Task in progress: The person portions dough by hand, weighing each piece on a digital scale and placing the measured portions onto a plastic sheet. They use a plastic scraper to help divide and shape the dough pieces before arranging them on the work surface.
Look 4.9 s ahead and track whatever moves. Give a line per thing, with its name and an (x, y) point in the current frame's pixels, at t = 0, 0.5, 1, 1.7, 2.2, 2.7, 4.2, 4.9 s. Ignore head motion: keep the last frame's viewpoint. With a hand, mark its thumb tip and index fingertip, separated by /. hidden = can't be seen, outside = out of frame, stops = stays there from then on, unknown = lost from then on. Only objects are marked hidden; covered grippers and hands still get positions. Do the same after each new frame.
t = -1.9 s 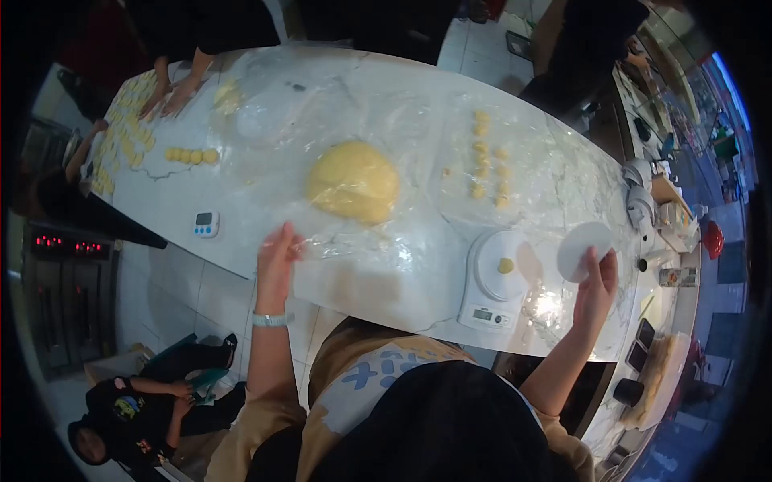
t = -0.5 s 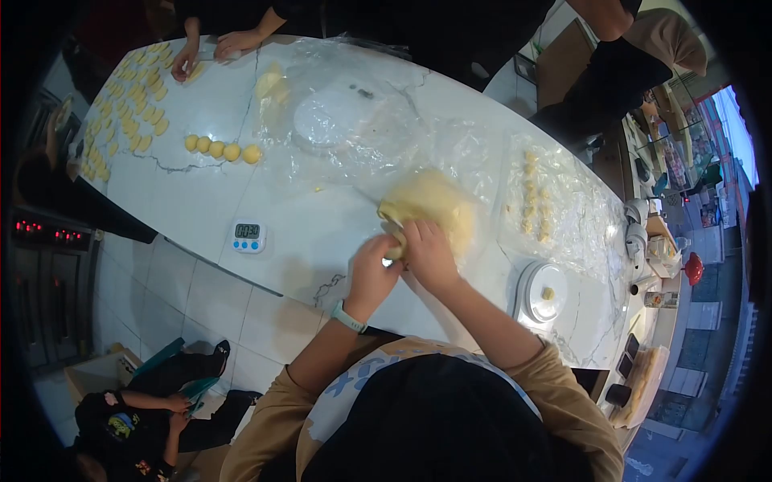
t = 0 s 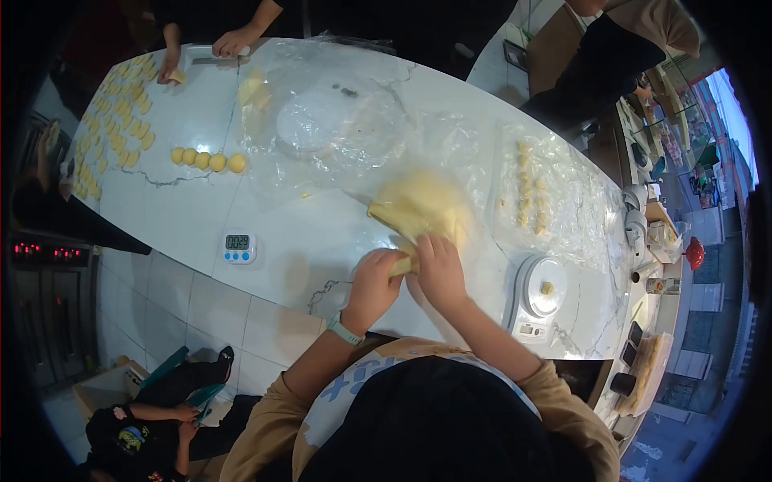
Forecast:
white plastic scraper: (408, 247) (446, 269) (597, 321) (621, 343) (624, 335) (622, 333) (608, 284) (616, 308)
clear plastic sheet: (434, 193) (440, 207) (454, 201) (427, 193) stops
clear plastic sheet: (544, 193) (544, 193) (544, 193) (544, 193) (544, 193) (544, 193) (558, 195) (560, 199)
thick strip of yellow dough: (403, 265) (409, 267) (493, 284) stops
small yellow dough piece: (546, 288) (546, 288) (546, 288) (546, 288) (549, 288) (472, 219) (539, 164) (537, 169)
left hand: (402, 271)/(401, 253) (416, 276)/(412, 264) (506, 321)/(514, 284) (432, 181)/(376, 166) (552, 303)/(563, 286) (489, 218)/(487, 220) (538, 166)/(543, 164) (551, 125)/(553, 119)
right hand: (419, 261)/(419, 247) (453, 278)/(457, 268) (597, 324)/(602, 314) (623, 346)/(626, 338) (630, 336)/(627, 330) (630, 334)/(628, 325) (612, 286)/(613, 280) (620, 309)/(621, 302)

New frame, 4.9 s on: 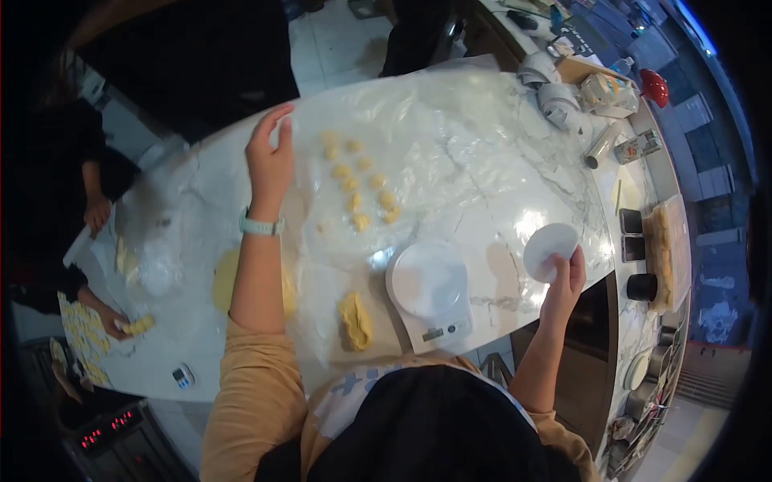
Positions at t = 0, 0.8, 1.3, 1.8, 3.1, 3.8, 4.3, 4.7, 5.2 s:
white plastic scraper: (550, 252) (522, 270) (500, 283) (538, 296) (375, 351) (484, 164) (495, 144) (476, 199) (476, 222)
clear plastic sheet: (392, 163) (377, 173) (377, 173) (377, 173) (377, 173) (386, 172) (398, 116) (367, 157) (378, 169)
thick strip of yellow dough: (355, 321) (354, 318) (352, 326) (356, 317) (365, 307) stops
small yellow dough piece: hidden hidden (437, 283) (437, 283) (437, 283) (466, 241) (425, 206) (394, 180) (359, 153)
left hand: (287, 117)/(289, 105) (357, 357)/(347, 352) (409, 299)/(417, 286) (365, 324)/(355, 300) (391, 335)/(392, 320) (469, 248)/(476, 233) (362, 148)/(359, 130) (277, 157)/(299, 147) (350, 202)/(330, 169)
right hand: (557, 251)/(557, 238) (350, 354)/(348, 341) (500, 285)/(503, 279) (547, 295)/(543, 287) (390, 359)/(382, 345) (463, 123)/(461, 141) (476, 91)/(467, 117) (469, 156)/(467, 176) (478, 189)/(485, 199)

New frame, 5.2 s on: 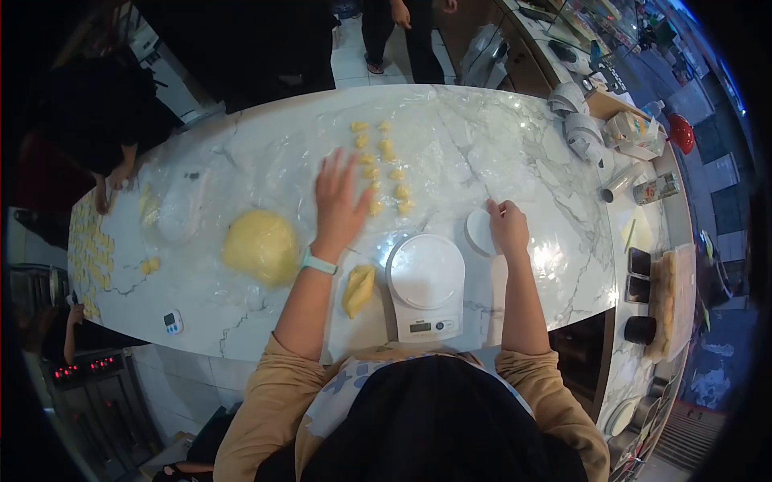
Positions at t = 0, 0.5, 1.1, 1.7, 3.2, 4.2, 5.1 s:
white plastic scraper: (484, 230) (375, 291) (374, 312) (492, 275) (532, 305) (547, 294) (358, 290)
small yellow dough piece: hidden hidden (351, 323) (450, 270) (450, 270) (350, 223) (351, 208)
left hand: (368, 186)/(355, 151) (358, 302)/(341, 287) (357, 324)/(350, 310) (361, 302)/(343, 298) (371, 322)/(374, 312) (355, 223)/(355, 204) (353, 307)/(342, 291)
right hand: (490, 198)/(496, 210) (375, 291)/(383, 268) (379, 313)/(386, 301) (491, 272)/(503, 265) (530, 306)/(538, 299) (555, 295)/(556, 287) (369, 296)/(376, 276)

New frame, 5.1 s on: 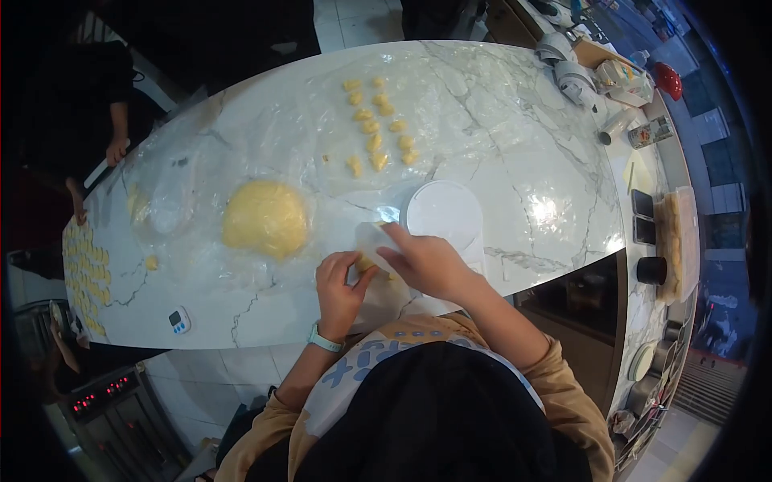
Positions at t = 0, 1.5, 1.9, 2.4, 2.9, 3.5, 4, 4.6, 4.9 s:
white plastic scraper: (376, 245) (538, 230) (538, 228) (544, 217) (538, 216) (384, 261) (414, 255) (531, 236) (537, 238)
small yellow dough piece: hidden (443, 222) (443, 222) (443, 222) (443, 223) (364, 286) (407, 258) (466, 218) (466, 218)
left hand: (370, 268)/(356, 252) (369, 279)/(359, 266) (375, 267)/(362, 253) (371, 274)/(372, 261) (431, 238)/(440, 217) (364, 293)/(365, 282) (355, 257)/(359, 244) (362, 284)/(361, 276) (365, 277)/(367, 270)
right hand: (388, 249)/(393, 227) (541, 229)/(542, 225) (540, 228)/(542, 223) (551, 216)/(550, 213) (545, 215)/(544, 210) (394, 263)/(401, 243) (415, 265)/(426, 250) (535, 234)/(539, 228) (539, 237)/(545, 229)

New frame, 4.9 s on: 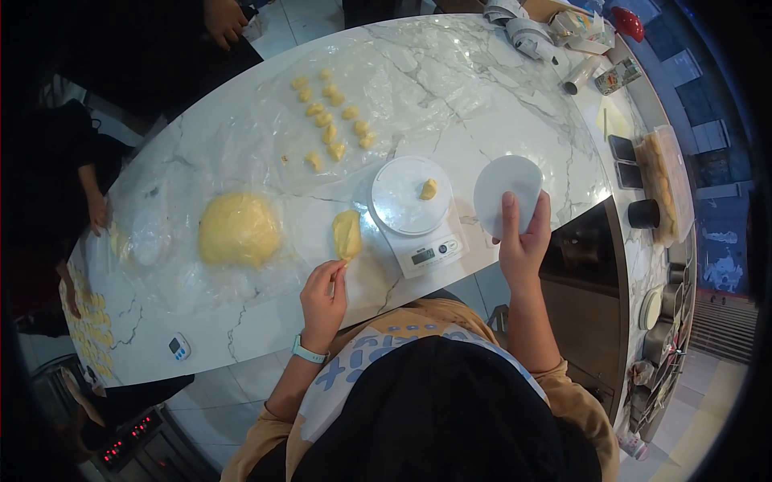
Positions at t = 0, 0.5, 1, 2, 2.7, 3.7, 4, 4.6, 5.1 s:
white plastic scraper: (507, 195) (508, 199) (510, 189) (521, 170) (322, 241) (515, 189) (508, 188) (513, 185) (522, 173)
small yellow dough piece: (428, 189) (428, 189) (428, 189) (304, 145) stops
left hand: (342, 269)/(342, 261) (347, 270)/(342, 264) (406, 216)/(406, 204) (296, 149)/(304, 138) (343, 266)/(331, 252) (379, 239)/(359, 229) (362, 252)/(335, 252) (345, 214)/(343, 216) (415, 192)/(415, 177)
right hand: (508, 194)/(514, 185) (507, 199)/(512, 191) (512, 188)/(515, 181) (525, 166)/(526, 162) (339, 253)/(337, 238) (514, 189)/(517, 182) (508, 190)/(511, 181) (514, 187)/(517, 178) (523, 174)/(525, 168)

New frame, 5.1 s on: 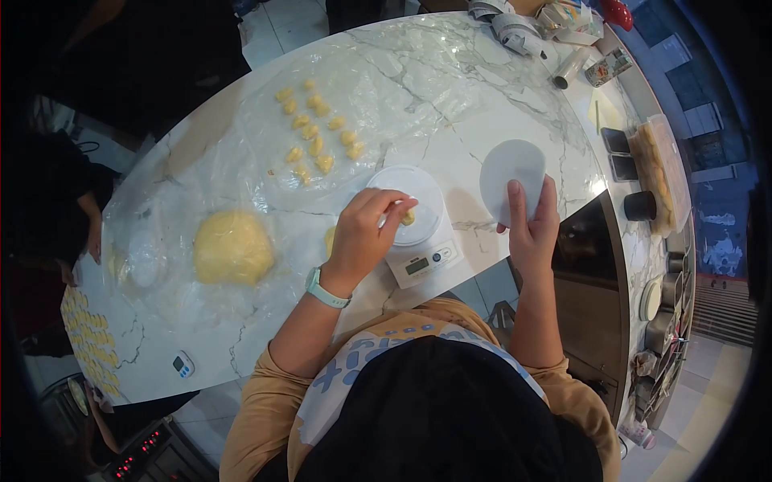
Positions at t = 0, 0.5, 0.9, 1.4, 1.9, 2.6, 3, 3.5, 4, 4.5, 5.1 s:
white plastic scraper: (513, 180) (469, 173) (347, 267) (415, 209) (460, 191) (416, 214) (486, 183) (502, 179) (488, 175) (365, 236) (339, 257)
small yellow dough piece: (407, 216) (368, 237) (375, 232) (384, 225) (413, 205) (413, 205) (413, 205) (363, 195) (288, 140) (282, 142) (282, 142)
left hand: (404, 204)/(404, 189) (376, 247)/(376, 232) (355, 294)/(354, 285) (371, 238)/(369, 223) (351, 282)/(346, 273) (382, 239)/(388, 225) (355, 237)/(354, 226) (360, 200)/(360, 182) (281, 144)/(288, 136) (336, 252)/(319, 241) (350, 283)/(340, 269)
right hand: (513, 181)/(515, 174) (465, 182)/(471, 170) (362, 277)/(361, 258) (412, 227)/(422, 211) (461, 194)/(464, 185) (425, 225)/(425, 207) (486, 187)/(484, 177) (504, 176)/(502, 175) (492, 173)/(490, 170) (379, 242)/(383, 222) (353, 271)/(355, 257)

